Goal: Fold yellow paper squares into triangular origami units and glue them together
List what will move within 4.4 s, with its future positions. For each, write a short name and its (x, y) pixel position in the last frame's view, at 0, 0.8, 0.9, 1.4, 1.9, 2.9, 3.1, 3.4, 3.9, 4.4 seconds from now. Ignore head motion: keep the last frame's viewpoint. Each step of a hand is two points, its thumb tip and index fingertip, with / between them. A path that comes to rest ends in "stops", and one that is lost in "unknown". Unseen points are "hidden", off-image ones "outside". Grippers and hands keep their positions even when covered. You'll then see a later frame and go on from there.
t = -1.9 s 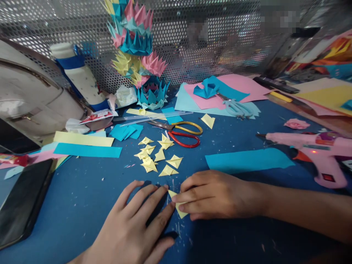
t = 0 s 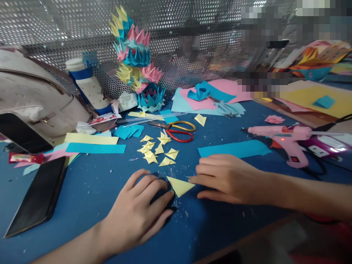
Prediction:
small yellow origami paper square: (180, 186) (174, 196) (173, 196) (173, 195) (172, 193) (172, 192) (172, 191) (168, 191) (167, 197) (169, 194)
left hand: (170, 206)/(176, 194) (165, 192)/(174, 198) (165, 192)/(170, 199) (162, 188)/(163, 194) (160, 199)/(173, 194) (169, 196)/(171, 196) (167, 208)/(176, 203) (165, 216)/(175, 205) (165, 221)/(176, 205) (166, 197)/(169, 182)
right hand: (197, 196)/(193, 184) (181, 189)/(190, 192) (180, 188)/(188, 190) (178, 184)/(179, 188) (184, 188)/(174, 192) (184, 188)/(173, 192) (183, 190)/(173, 192) (180, 201)/(168, 189) (169, 199)/(158, 192) (183, 197)/(180, 184)

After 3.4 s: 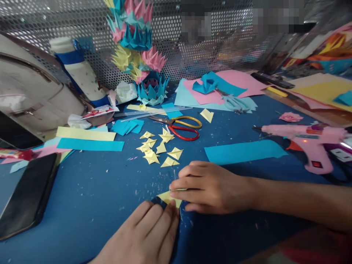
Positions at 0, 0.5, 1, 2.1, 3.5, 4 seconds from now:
left hand: (168, 231)/(179, 214) (168, 236)/(180, 214) (168, 204)/(172, 187) (162, 205)/(170, 202) (158, 201)/(165, 197) (157, 197)/(165, 191)
right hand: (184, 210)/(171, 194) (172, 207)/(159, 198) (189, 207)/(184, 190) (184, 200)/(172, 198) (183, 196)/(172, 196) (180, 198)/(175, 197)

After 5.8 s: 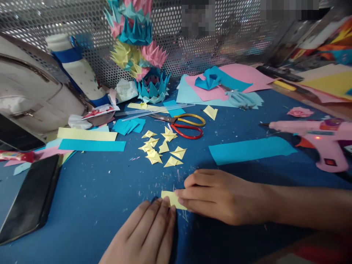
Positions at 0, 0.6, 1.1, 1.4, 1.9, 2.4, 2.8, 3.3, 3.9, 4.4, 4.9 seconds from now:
small yellow origami paper square: (174, 199) (174, 200) (170, 202) (174, 202) (173, 199) (169, 191) (173, 197) (175, 197) (178, 199) (179, 195) (171, 192)
left hand: (168, 233)/(175, 211) (172, 240)/(183, 218) (174, 248)/(184, 219) (177, 256)/(185, 220) (174, 203)/(172, 193) (170, 191)/(170, 191) (171, 192)/(172, 195) (179, 201)/(172, 195) (175, 209)/(178, 198) (169, 198)/(178, 193) (169, 192)/(168, 183)
right hand: (192, 204)/(179, 201) (192, 210)/(186, 200) (171, 210)/(163, 194) (189, 215)/(183, 200) (176, 229)/(176, 191) (166, 208)/(181, 193) (167, 211)/(180, 193) (173, 205)/(181, 194) (177, 210)/(181, 192) (177, 201)/(178, 191) (176, 187)/(180, 186)

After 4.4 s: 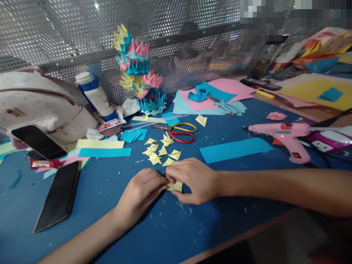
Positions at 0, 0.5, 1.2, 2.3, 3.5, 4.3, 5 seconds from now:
small yellow origami paper square: (174, 186) (168, 184) (170, 185) (170, 185) (170, 184) (171, 195) (172, 192)
left hand: (167, 187)/(174, 184) (167, 184)/(166, 177) (162, 181)/(164, 183) (156, 204)/(170, 193) (165, 183)/(163, 184) (160, 181)/(160, 183) (162, 198)/(170, 190)
right hand: (174, 192)/(174, 184) (172, 179)/(175, 179) (173, 176)/(171, 177) (177, 191)/(174, 186) (168, 192)/(173, 180) (172, 182)/(178, 184) (173, 187)/(172, 185)

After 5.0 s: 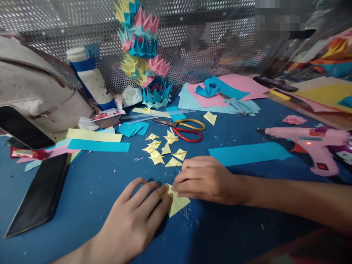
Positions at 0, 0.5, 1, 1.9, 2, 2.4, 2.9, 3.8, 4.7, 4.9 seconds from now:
small yellow origami paper square: (177, 200) (176, 198) (176, 198) (175, 199) (175, 201) (175, 204) (175, 200) (174, 193) stops
left hand: (166, 208)/(174, 196) (161, 212)/(174, 198) (164, 205)/(175, 193) (164, 206)/(173, 197) (164, 208)/(172, 201) (165, 220)/(172, 210) (167, 217)/(174, 208) (173, 229)/(177, 205) (176, 226)/(183, 202) (173, 228)/(178, 203)
right hand: (179, 194)/(177, 191) (179, 189)/(177, 190) (179, 190)/(178, 191) (187, 199)/(193, 196) (180, 195)/(183, 192) (179, 200)/(179, 193) (181, 213)/(183, 209) (175, 194)/(180, 191) (174, 200)/(178, 191) (179, 202)/(191, 201)

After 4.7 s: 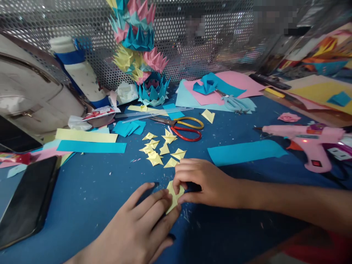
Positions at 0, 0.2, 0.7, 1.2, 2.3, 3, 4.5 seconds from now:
small yellow origami paper square: (175, 196) (177, 195) (178, 196) (177, 195) (179, 202) stops
left hand: (177, 232)/(183, 205) (174, 234)/(179, 207) (174, 228)/(178, 203) (170, 226)/(177, 206) (167, 219)/(176, 201) (167, 220)/(176, 201) (161, 221)/(180, 202)
right hand: (174, 204)/(177, 193) (180, 207)/(191, 203) (177, 205)/(182, 182) (178, 205)/(177, 182) (180, 192)/(177, 193) (186, 194)/(177, 195) (185, 200)/(186, 204)

